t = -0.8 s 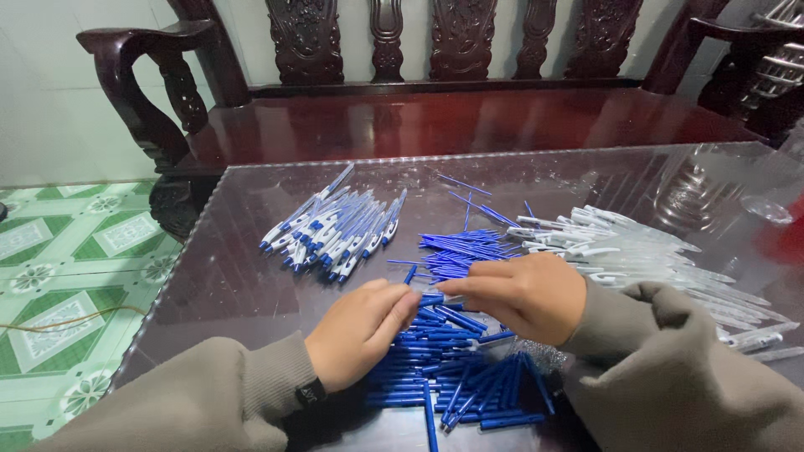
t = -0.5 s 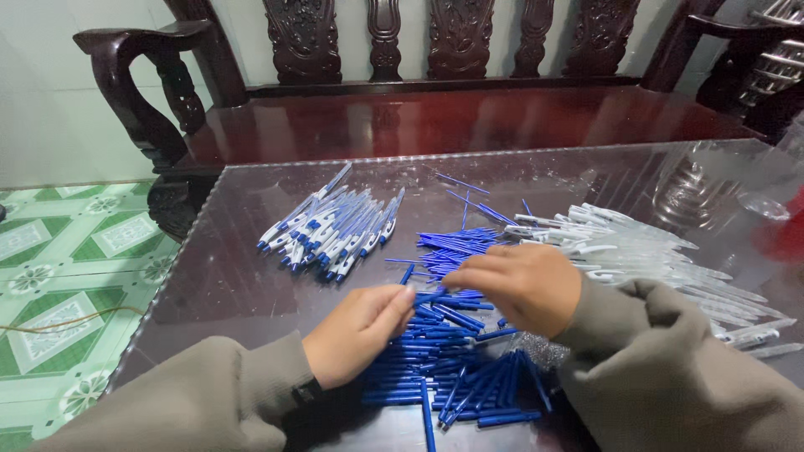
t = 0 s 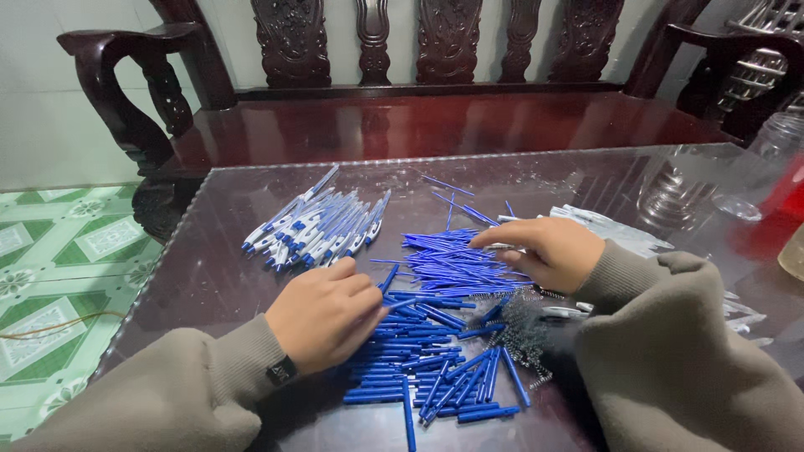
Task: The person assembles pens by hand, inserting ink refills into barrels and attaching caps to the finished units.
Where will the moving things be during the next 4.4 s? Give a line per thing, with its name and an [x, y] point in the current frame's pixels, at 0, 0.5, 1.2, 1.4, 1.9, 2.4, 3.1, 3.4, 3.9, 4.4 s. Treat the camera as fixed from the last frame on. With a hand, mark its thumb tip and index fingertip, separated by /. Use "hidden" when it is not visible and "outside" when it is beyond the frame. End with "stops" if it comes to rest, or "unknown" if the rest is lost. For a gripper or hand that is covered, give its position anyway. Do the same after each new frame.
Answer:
clear pen with blue refill and white clip: hidden hidden hidden hidden [365, 226] [421, 205] [432, 254] [353, 256] hidden hidden
left hand: [390, 314]/[362, 315] [407, 257]/[405, 260] [366, 249]/[361, 231] [366, 247]/[362, 229] [373, 233]/[367, 233] [400, 224]/[402, 216] [441, 259]/[421, 259] [385, 245]/[373, 250] [414, 313]/[382, 286] [416, 238]/[406, 239]
right hand: [503, 255]/[476, 247] [510, 270]/[481, 259] [545, 235]/[536, 220] [551, 239]/[545, 218] [543, 228]/[542, 210] [490, 242]/[488, 181] [485, 262]/[455, 250] [505, 240]/[475, 227] [497, 247]/[466, 239] [528, 238]/[507, 240]

